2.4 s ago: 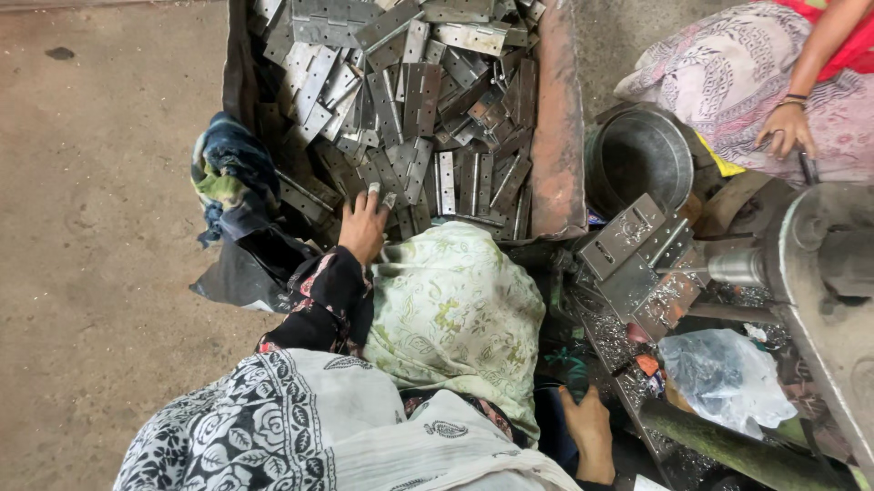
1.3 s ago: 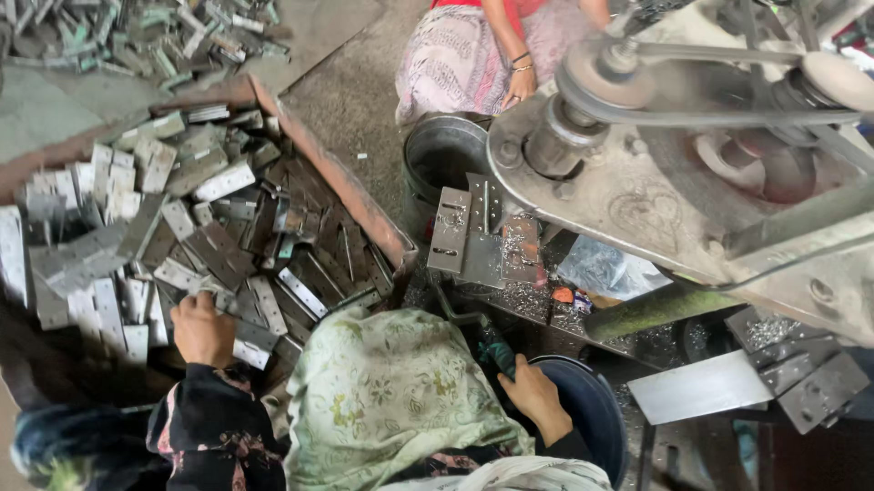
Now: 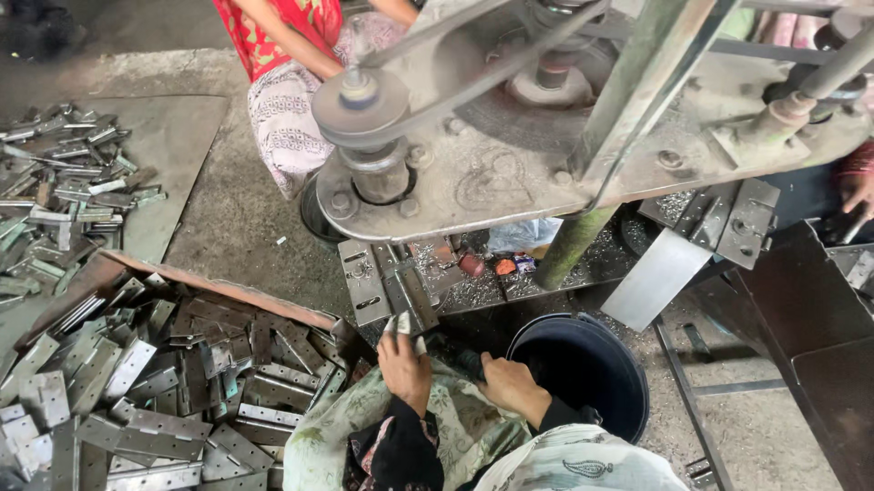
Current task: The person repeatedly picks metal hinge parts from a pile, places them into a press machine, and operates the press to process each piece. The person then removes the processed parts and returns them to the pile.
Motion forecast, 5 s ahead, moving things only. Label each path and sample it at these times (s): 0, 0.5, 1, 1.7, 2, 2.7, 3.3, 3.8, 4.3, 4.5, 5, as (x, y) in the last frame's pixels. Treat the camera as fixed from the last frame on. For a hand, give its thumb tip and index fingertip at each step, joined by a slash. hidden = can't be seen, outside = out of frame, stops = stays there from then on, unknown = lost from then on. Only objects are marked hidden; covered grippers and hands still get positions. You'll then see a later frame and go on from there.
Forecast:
steel butt hinge: (407, 296) (407, 278) (414, 276) (416, 272) (413, 263) (417, 248) (415, 238) (415, 244) (415, 260) (413, 260) (475, 275)
press lever with green cloth-wrapped grip: (468, 363) (482, 357) (494, 376) (494, 373) (492, 370) (500, 374) (500, 375) (495, 359) (484, 349) stops
left hand: (420, 342)/(401, 323) (421, 316)/(420, 304) (423, 315)/(417, 303) (419, 300)/(412, 295) (420, 299)/(414, 297) (422, 275)/(418, 272) (414, 262)/(410, 252) (423, 278)/(416, 275) (428, 309)/(420, 290) (426, 307)/(419, 284) (435, 283)/(432, 272)
right hand: (479, 384)/(488, 361) (493, 374)/(504, 354) (496, 392)/(507, 365) (503, 389)/(512, 362) (501, 388)/(510, 357) (498, 386)/(508, 354) (496, 389)/(510, 355) (506, 375)/(516, 351) (496, 365)/(508, 344) (486, 350)/(497, 329) (494, 282)/(498, 269)

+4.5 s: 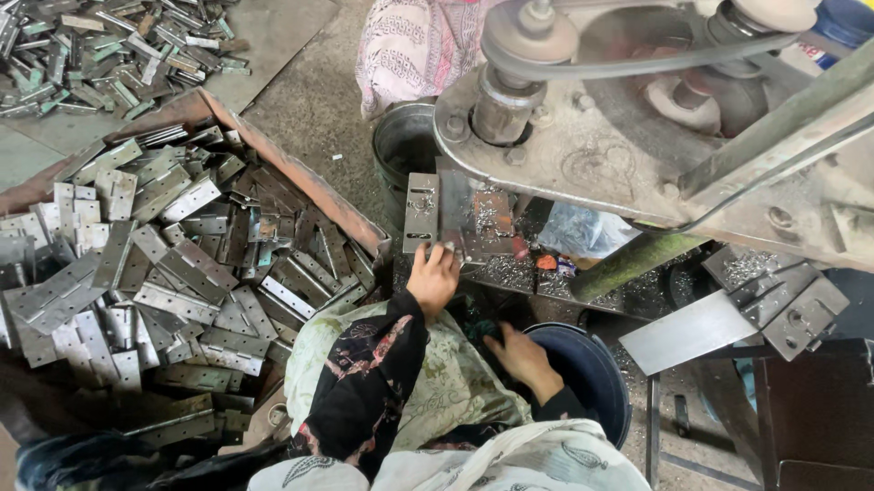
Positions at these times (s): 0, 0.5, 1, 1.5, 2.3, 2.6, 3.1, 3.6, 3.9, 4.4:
steel butt hinge: (457, 226) (508, 265) (457, 239) (465, 234) (465, 220) (468, 206) (460, 193) (461, 199) (312, 265) (324, 273)
press lever with green cloth-wrapped grip: (483, 330) (481, 334) (486, 347) (491, 360) (497, 362) (498, 366) (501, 365) (517, 337) (523, 328) (526, 324)
left hand: (451, 274)/(454, 251) (468, 257)/(469, 245) (453, 288)/(451, 261) (455, 272)/(456, 252) (457, 254)/(454, 242) (464, 240)/(462, 232) (461, 220)/(458, 208) (448, 238)/(445, 220) (340, 275)/(328, 260) (290, 344)/(287, 333)
right hand: (487, 338)/(504, 322) (522, 278)/(530, 268) (465, 298)/(465, 263) (484, 367)/(502, 346) (491, 374)/(510, 350) (491, 376)/(510, 351) (494, 377)/(513, 354) (514, 355)/(532, 334) (523, 342)/(539, 322) (525, 340)/(545, 322)

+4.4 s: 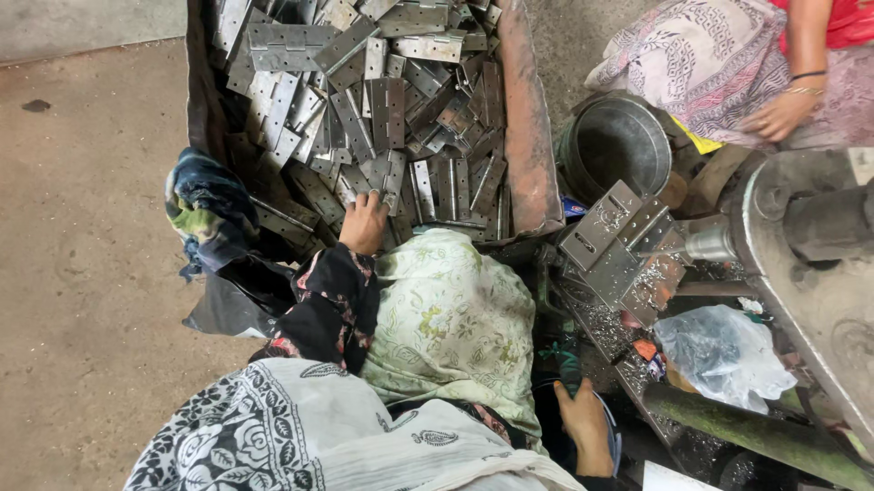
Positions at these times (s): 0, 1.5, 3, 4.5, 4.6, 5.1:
steel butt hinge: (382, 180) (444, 165) (598, 245) (619, 232) (623, 227) (615, 233)
press lever with green cloth-wrapped grip: (567, 371) (536, 364) (519, 375) (533, 380) stops
left hand: (377, 219)/(382, 208) (444, 185)/(456, 157) (563, 281)/(569, 268) (591, 260)/(592, 249) stops
right hand: (557, 382)/(583, 383) (527, 377)/(549, 377) (503, 385)/(534, 370) (521, 393)/(548, 388) (514, 390)/(542, 386) (522, 390)/(547, 386)

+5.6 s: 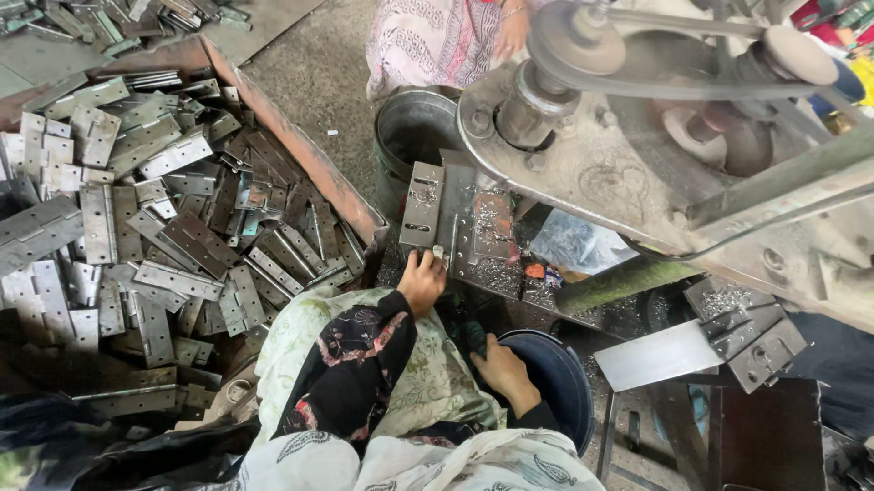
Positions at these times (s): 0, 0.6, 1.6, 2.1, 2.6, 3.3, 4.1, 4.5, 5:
steel butt hinge: (449, 239) (478, 279) (463, 236) (461, 230) (464, 219) (467, 212) (469, 192) stops
press lever with green cloth-wrapped grip: (472, 340) (465, 339) (483, 352) (478, 357) (477, 358) (479, 356) (482, 360) (482, 353) (465, 340)
left hand: (438, 284)/(438, 268) (450, 269)/(447, 258) (449, 266)/(449, 258) (450, 264)/(449, 248) (459, 251)/(452, 240) (459, 243)/(454, 228) (464, 228)/(460, 217) (461, 235)/(457, 223) (459, 228)/(454, 216)
right hand: (473, 356)/(489, 344) (489, 299)/(499, 287) (481, 371)/(500, 340) (470, 370)/(490, 348) (471, 371)/(489, 350) (474, 370)/(493, 346) (476, 376)/(495, 353) (469, 363)/(487, 354) (449, 349)/(467, 323)

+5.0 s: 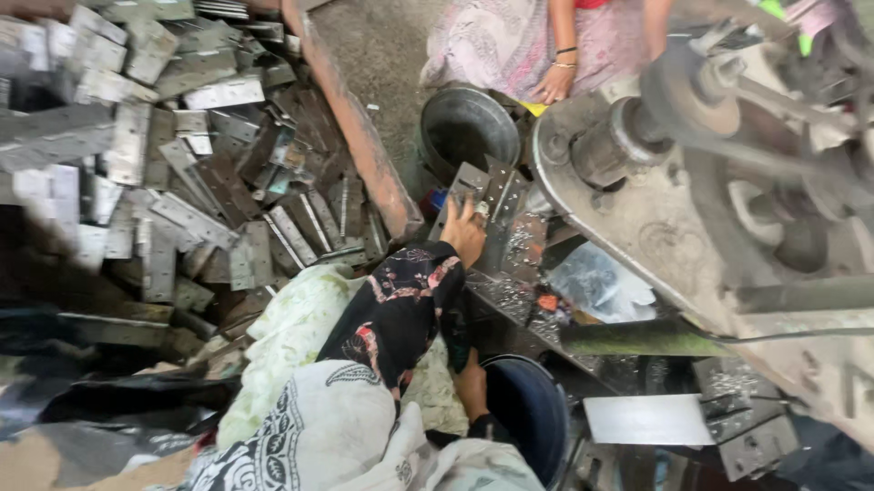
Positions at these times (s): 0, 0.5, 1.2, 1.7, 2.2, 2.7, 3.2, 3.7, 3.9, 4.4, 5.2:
steel butt hinge: (500, 198) (376, 193) hidden hidden hidden hidden hidden hidden hidden hidden hidden
steel butt hinge: hidden hidden (219, 218) (218, 223) (240, 221) (467, 237) (480, 246) (478, 242) (481, 237) (482, 232) (486, 224)
press lever with green cloth-wrapped grip: (457, 348) (479, 343) (491, 341) (482, 340) (470, 339) (464, 345) (462, 347) (464, 350) (465, 352) (456, 349) (455, 353)
left hand: (482, 237)/(480, 223) (387, 211)/(380, 200) (287, 265)/(276, 244) (260, 261)/(221, 250) (287, 241)/(264, 222) (464, 279)/(464, 242) (465, 305)/(481, 287) (466, 294)/(470, 278) (468, 285)/(477, 269) (467, 276)/(476, 251) (465, 254)/(467, 238)
right hand: (440, 353)/(464, 332) (473, 355)/(488, 347) (484, 351)/(506, 336) (475, 351)/(493, 339) (464, 352)/(481, 342) (456, 359)/(481, 343) (452, 363)/(476, 346) (454, 366)/(476, 349) (455, 366)/(477, 348) (439, 356)/(469, 332) (437, 355)/(463, 337)

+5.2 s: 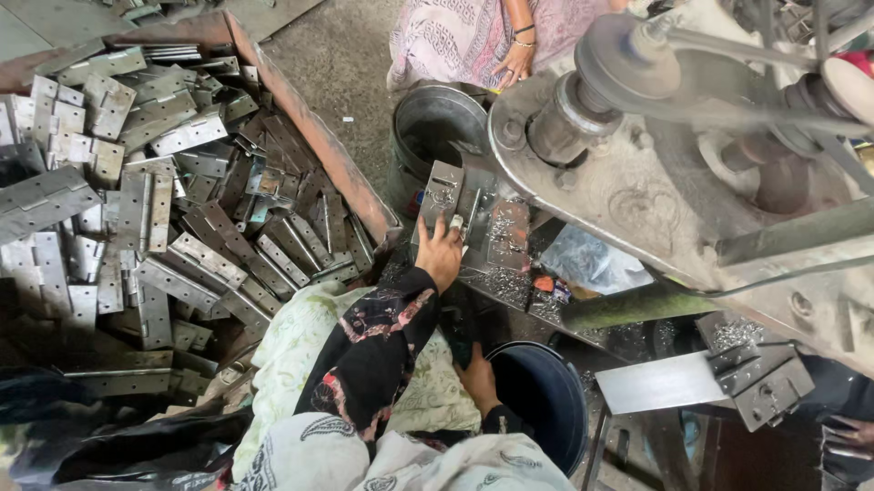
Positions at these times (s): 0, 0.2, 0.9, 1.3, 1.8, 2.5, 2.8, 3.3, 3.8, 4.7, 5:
steel butt hinge: (472, 215) (475, 209) (480, 200) (479, 195) (474, 197) (459, 231) (466, 230) (506, 260) (465, 239) (471, 218) (471, 215)
press lever with green cloth-wrapped grip: (462, 348) (472, 350) (463, 349) (473, 351) (467, 350) (465, 334) (466, 329) (475, 359) (473, 355) (470, 348) (460, 351)
left hand: (456, 249)/(456, 233) (464, 243)/(463, 227) (467, 245)/(467, 229) (473, 234)/(465, 220) (461, 227)/(462, 210) (441, 274)/(443, 258) (457, 270)/(463, 252) (465, 252)/(471, 241) (458, 282)/(452, 255) (462, 251)/(457, 237) (455, 252)/(450, 240)
right hand: (446, 353)/(469, 331) (459, 357)/(478, 339) (448, 357)/(475, 330) (462, 359)/(479, 341) (458, 357)/(480, 338) (457, 345)/(478, 328) (457, 337)/(477, 322) (521, 287)/(531, 280) (460, 300)/(468, 270) (460, 357)/(482, 329) (445, 358)/(469, 328)

